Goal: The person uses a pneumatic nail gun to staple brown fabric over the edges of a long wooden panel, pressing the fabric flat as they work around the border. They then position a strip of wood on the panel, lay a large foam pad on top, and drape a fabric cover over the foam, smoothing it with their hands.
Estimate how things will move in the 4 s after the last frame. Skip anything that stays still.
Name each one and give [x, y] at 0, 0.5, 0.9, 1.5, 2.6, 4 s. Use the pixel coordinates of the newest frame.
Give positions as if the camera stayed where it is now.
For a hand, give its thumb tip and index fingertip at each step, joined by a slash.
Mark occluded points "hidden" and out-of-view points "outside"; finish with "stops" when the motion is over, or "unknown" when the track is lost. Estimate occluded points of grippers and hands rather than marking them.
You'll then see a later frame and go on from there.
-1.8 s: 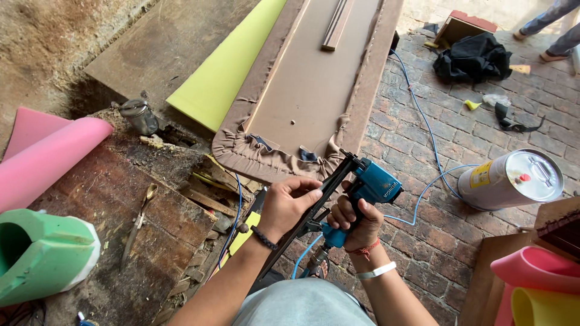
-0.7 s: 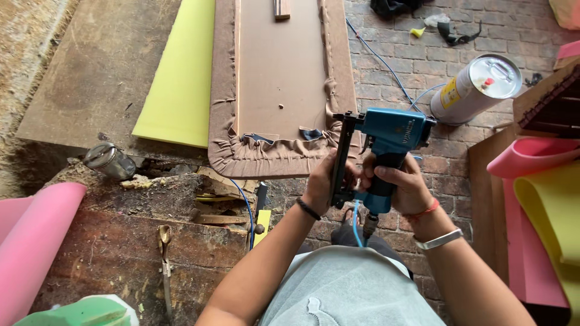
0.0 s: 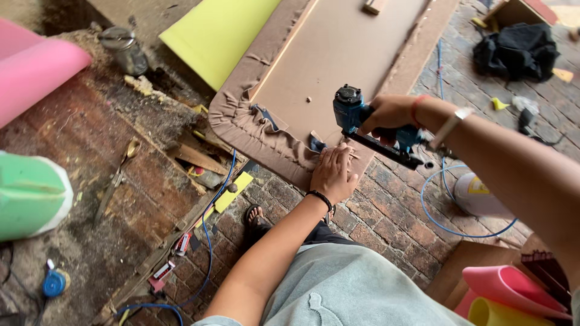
blue pneumatic staple gun: [364, 121] [349, 123] [423, 201] outside outside outside
blue air hose: [435, 223] [433, 192] [465, 257] [388, 254] outside outside
left hand: [350, 174]/[347, 149] [316, 167]/[317, 162] [307, 179]/[311, 175] [376, 211]/[378, 210] outside outside
right hand: [358, 135]/[369, 138] [341, 138]/[356, 138] [402, 214]/[415, 208] outside/[510, 322] outside outside

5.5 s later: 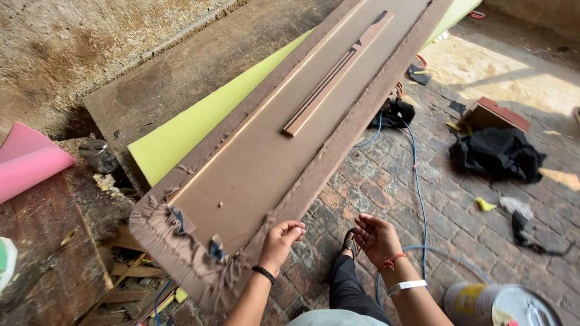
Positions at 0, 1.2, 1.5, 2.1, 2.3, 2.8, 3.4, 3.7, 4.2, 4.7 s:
left hand: [297, 230]/[302, 228] [358, 76]/[347, 65] [352, 80]/[331, 68] [334, 77]/[318, 73] [332, 74]/[316, 70] [331, 78]/[317, 74] [334, 79]/[320, 74] [334, 77]/[321, 70] [334, 72]/[320, 63] [337, 83]/[321, 73]
right hand: [369, 218]/[362, 217] [419, 87]/[414, 89] [393, 67]/[388, 70] [350, 48]/[342, 46] [341, 63]/[328, 51] [343, 64]/[332, 55] [347, 64]/[337, 57] [347, 66]/[335, 58] [347, 65]/[334, 55] [343, 64]/[330, 53]

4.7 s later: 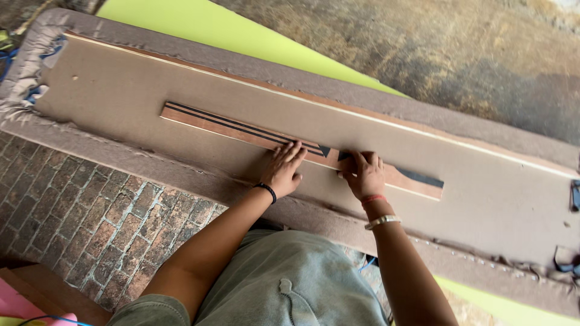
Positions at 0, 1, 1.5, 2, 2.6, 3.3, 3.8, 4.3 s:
long brown upholstered panel: [304, 154] [304, 154] [340, 186] [404, 109] [411, 99] [294, 160] [271, 161] [271, 161]
left hand: [300, 175]/[305, 148] [293, 84]/[284, 81] [290, 83]/[284, 75] outside [320, 84]/[320, 17] [254, 218]/[289, 205] [254, 233]/[274, 223] [179, 163]/[177, 136]
right hand: [341, 175]/[349, 151] [330, 219]/[365, 218] [326, 259]/[312, 257] [374, 198]/[366, 164] [407, 164]/[399, 153] [354, 268]/[351, 237] [318, 240]/[348, 228] [230, 167]/[264, 154]

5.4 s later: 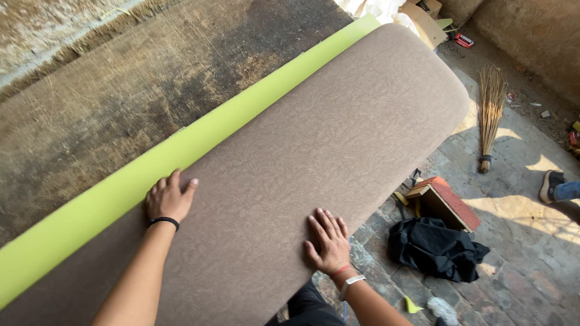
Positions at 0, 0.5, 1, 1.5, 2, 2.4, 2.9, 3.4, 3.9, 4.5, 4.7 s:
long brown upholstered panel: [272, 199] [282, 197] [407, 324] hidden outside outside outside [225, 323] [308, 265] [310, 233] [301, 236]
left hand: [197, 181]/[178, 171] [175, 188]/[163, 182] outside unknown
right hand: [308, 243]/[313, 216] [324, 276]/[297, 267] outside/[387, 295] unknown

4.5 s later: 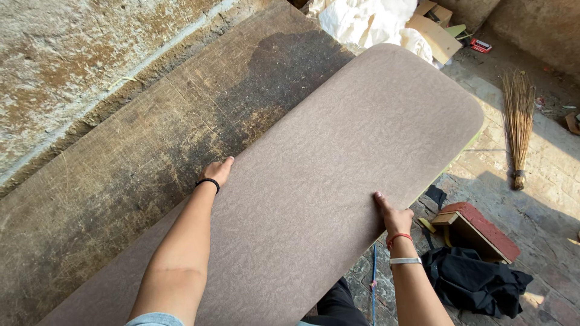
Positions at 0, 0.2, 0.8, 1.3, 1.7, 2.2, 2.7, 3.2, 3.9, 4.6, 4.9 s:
long brown upholstered panel: [299, 195] [292, 198] [282, 179] stops
left hand: [233, 155]/[226, 177] [236, 170]/[220, 162] [216, 268]/[187, 259] outside outside outside outside outside outside outside outside
right hand: [377, 194]/[398, 208] [374, 191]/[405, 200] [258, 206]/[259, 171] [167, 313]/[145, 284] [133, 319]/[119, 281] outside outside outside outside outside outside

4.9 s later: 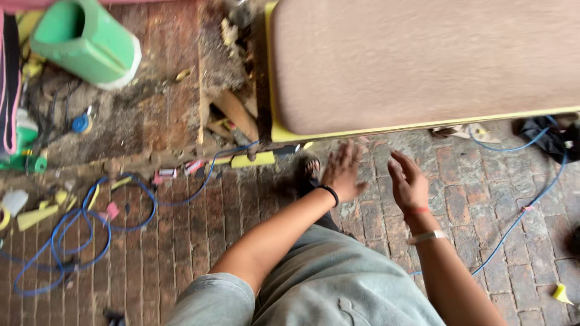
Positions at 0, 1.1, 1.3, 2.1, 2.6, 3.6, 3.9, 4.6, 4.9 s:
left hand: [367, 183]/[357, 142] outside outside outside outside outside outside outside outside
right hand: [389, 162]/[392, 152] outside outside outside outside outside outside outside outside

